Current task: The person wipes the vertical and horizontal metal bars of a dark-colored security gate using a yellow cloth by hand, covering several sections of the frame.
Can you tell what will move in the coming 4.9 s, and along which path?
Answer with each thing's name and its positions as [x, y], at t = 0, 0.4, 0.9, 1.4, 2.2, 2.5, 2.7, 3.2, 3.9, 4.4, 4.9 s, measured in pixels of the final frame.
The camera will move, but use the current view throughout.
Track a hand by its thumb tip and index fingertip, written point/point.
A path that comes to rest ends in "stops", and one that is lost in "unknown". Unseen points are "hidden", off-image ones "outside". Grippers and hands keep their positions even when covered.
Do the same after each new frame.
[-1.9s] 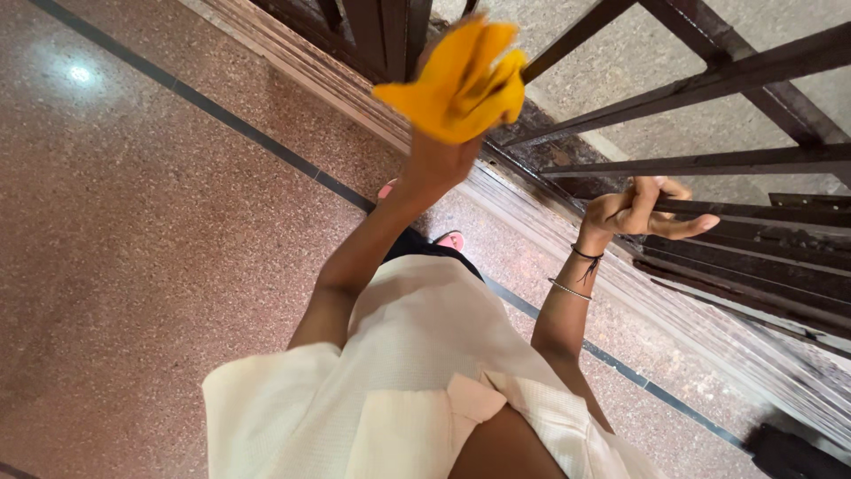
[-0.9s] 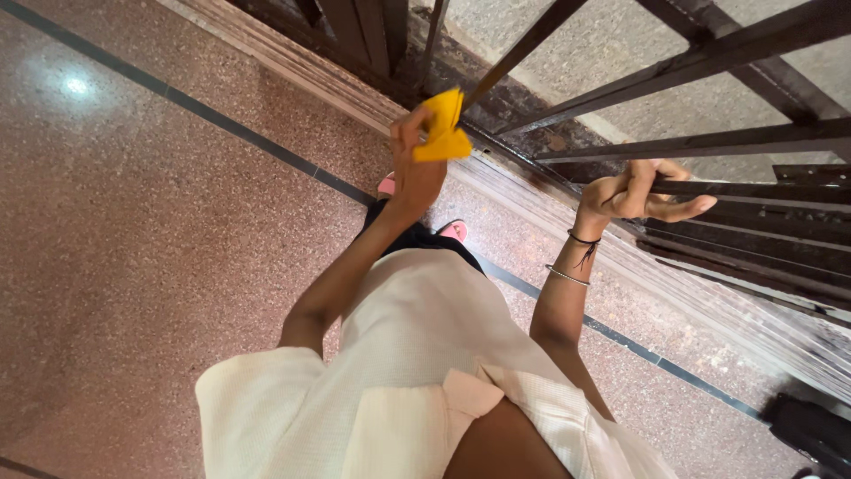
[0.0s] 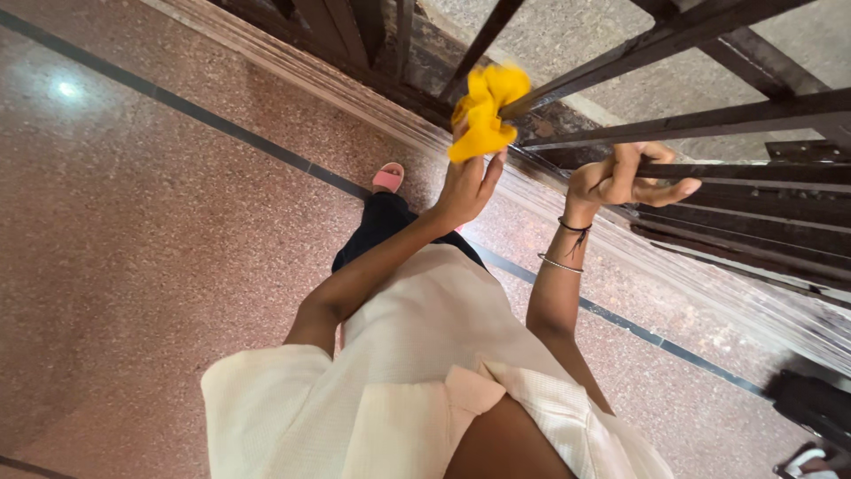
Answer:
yellow cloth: [487, 112] [486, 103] [514, 97] [579, 46] [500, 94] [567, 107] [682, 80] [613, 87] [496, 141] [559, 186] [543, 172]
left hand: [494, 157]/[489, 134] [473, 134]/[470, 117] [530, 118]/[515, 101] [618, 72]/[567, 43] [508, 143]/[497, 111] [588, 144]/[588, 106] [685, 141]/[680, 94] [613, 114]/[602, 75] [491, 158]/[493, 140] [525, 207]/[555, 180] [464, 59]/[439, 43]
right hand: [631, 153]/[614, 140] [624, 151]/[610, 138] [623, 150]/[611, 139] [621, 144]/[609, 138] [612, 133]/[602, 117] [602, 113]/[602, 114] [601, 113]/[599, 112] [605, 114]/[601, 110] [534, 194]/[533, 179] [502, 207]/[528, 198] [519, 168]/[540, 161]

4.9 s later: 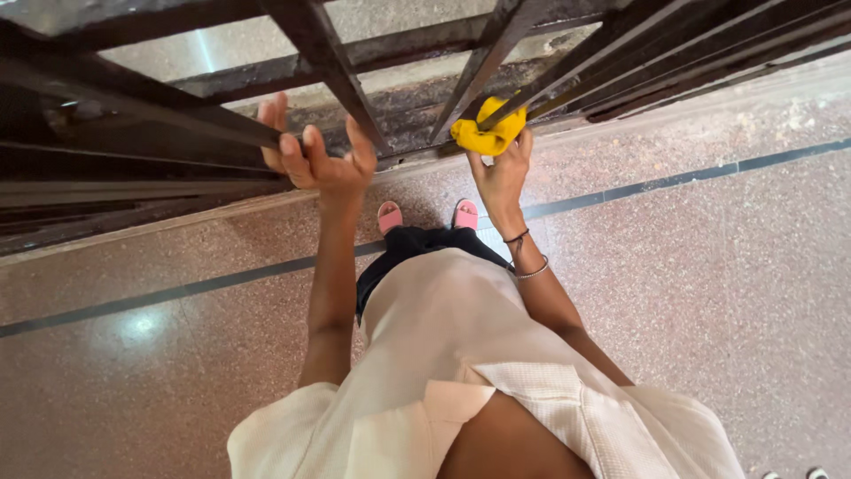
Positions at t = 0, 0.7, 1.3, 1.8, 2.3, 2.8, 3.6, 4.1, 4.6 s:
yellow cloth: [489, 129] [475, 116] [566, 63] [470, 122] [657, 36] [525, 98] [704, 51] [560, 108] [523, 90]
left hand: [344, 114]/[308, 127] [320, 115]/[308, 124] [311, 121]/[296, 124] [305, 128]/[313, 119] [299, 124]/[306, 118] stops
right hand: [470, 141]/[480, 124] [469, 138]/[498, 103] [548, 53]/[579, 30] [477, 137]/[488, 124] [650, 31]/[715, 9] [520, 102]/[540, 94] [668, 39]/[735, 37] [546, 111]/[571, 98] [527, 106]/[522, 87]

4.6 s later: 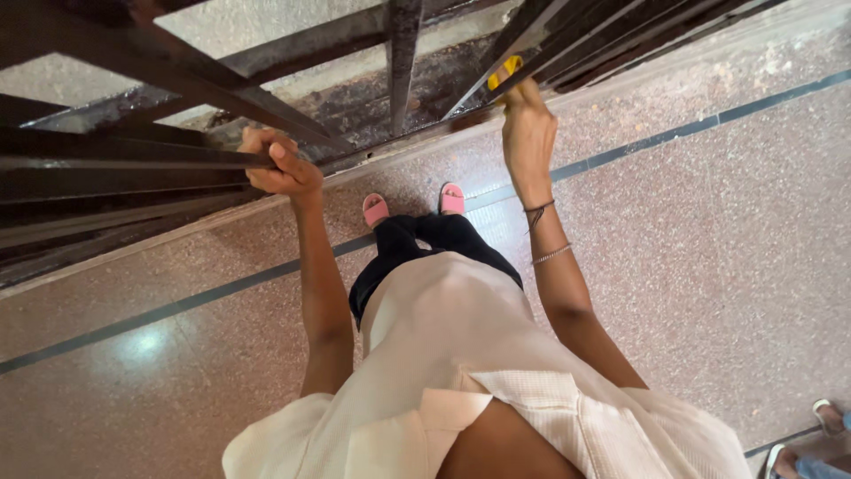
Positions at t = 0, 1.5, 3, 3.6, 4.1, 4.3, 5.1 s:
yellow cloth: [505, 73] [351, 162] [371, 100] [419, 114] [304, 157] [313, 139] [317, 135]
left hand: [270, 144]/[276, 138] [284, 136]/[294, 134] [317, 125]/[307, 120] [269, 172]/[260, 163] [206, 146]/[184, 97] [207, 144]/[217, 100] [215, 149]/[223, 124]
right hand: [511, 90]/[504, 70] [358, 167]/[351, 149] [377, 161]/[378, 137] [434, 141]/[417, 126] [307, 200]/[290, 181] [302, 189]/[295, 168] [321, 202]/[303, 173]

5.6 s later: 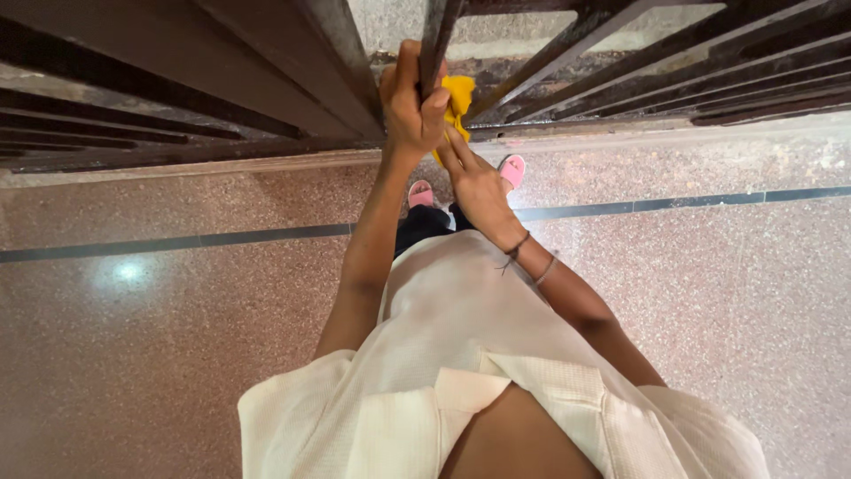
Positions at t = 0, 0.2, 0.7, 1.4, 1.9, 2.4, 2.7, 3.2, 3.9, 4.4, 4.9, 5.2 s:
yellow cloth: [456, 106] [478, 141] [475, 64] [561, 203] [542, 99] [563, 152] [593, 109] [590, 105] [592, 135] [648, 93] [668, 131] [670, 91]
left hand: [442, 88]/[436, 69] [439, 94]/[436, 71] [434, 99]/[433, 68] [427, 105]/[432, 81] [425, 107]/[429, 88] [423, 106]/[426, 80] [412, 110]/[419, 87] [407, 112]/[411, 81] [405, 118]/[407, 86] [404, 115]/[402, 85] [391, 102]/[394, 79] [388, 99]/[391, 83]
right hand: [462, 172]/[443, 138] [495, 189]/[478, 151] [468, 123]/[487, 78] [614, 189]/[591, 183] [515, 130]/[525, 103] [554, 168]/[555, 154] [535, 130]/[576, 99] [570, 140]/[578, 117] [603, 160]/[613, 158] [616, 141]/[624, 92] [641, 153]/[661, 129] [657, 125]/[660, 83]

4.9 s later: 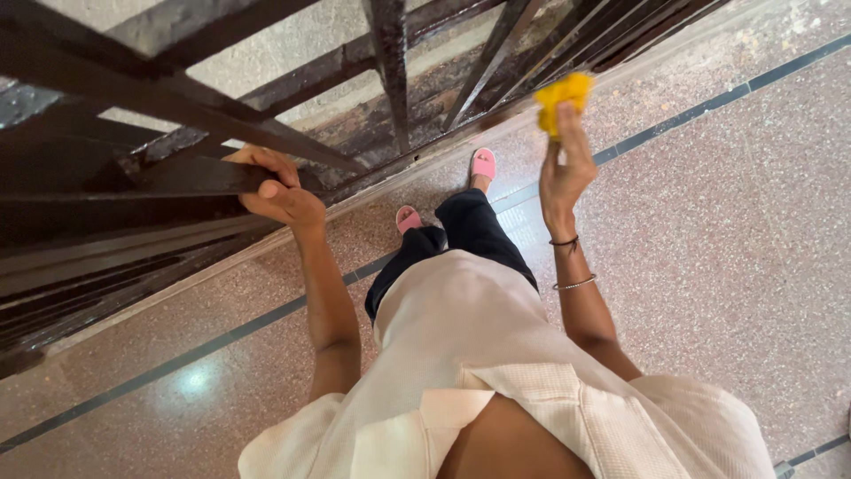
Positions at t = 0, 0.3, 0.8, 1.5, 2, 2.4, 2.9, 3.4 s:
yellow cloth: [562, 101] [555, 61] [547, 91] outside [551, 111] [476, 105] outside [517, 105]
left hand: [263, 195]/[273, 165] [259, 194]/[273, 168] [258, 195]/[272, 169] [234, 201]/[247, 169] unknown
right hand: [547, 129]/[554, 103] [557, 95]/[543, 57] [548, 111]/[558, 77] outside [543, 124]/[559, 95] [490, 126]/[489, 94] outside [524, 120]/[529, 97]

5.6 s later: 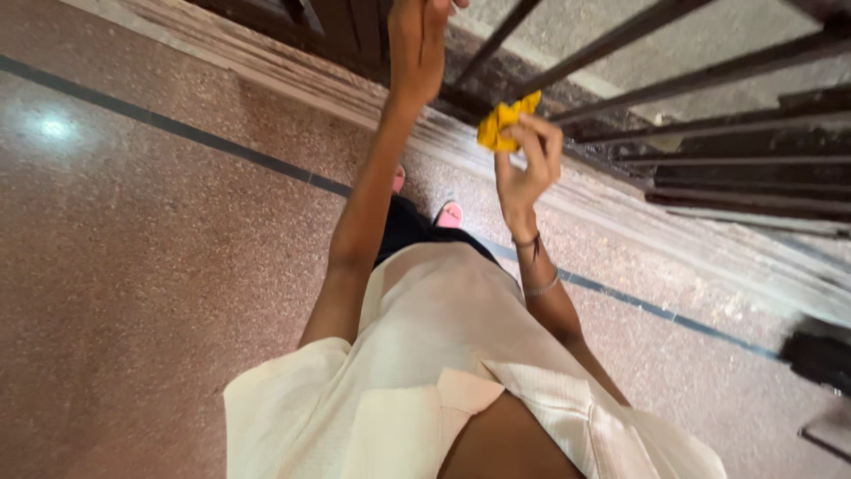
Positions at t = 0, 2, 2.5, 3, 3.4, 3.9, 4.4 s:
yellow cloth: [507, 122] [475, 20] [413, 79] [423, 24] [411, 87] [436, 73] [433, 60]
left hand: [441, 14]/outside [428, 16]/[452, 8] [423, 111]/[433, 89] [402, 20]/outside [400, 107]/[400, 81] [463, 100]/[452, 80] [447, 86]/[448, 56]
right hand: [498, 133]/[504, 126] [558, 214]/[585, 191] [552, 215]/[584, 189] [520, 208]/[536, 184] [501, 210]/[503, 196] [502, 217]/[495, 209] [508, 219]/[502, 212]

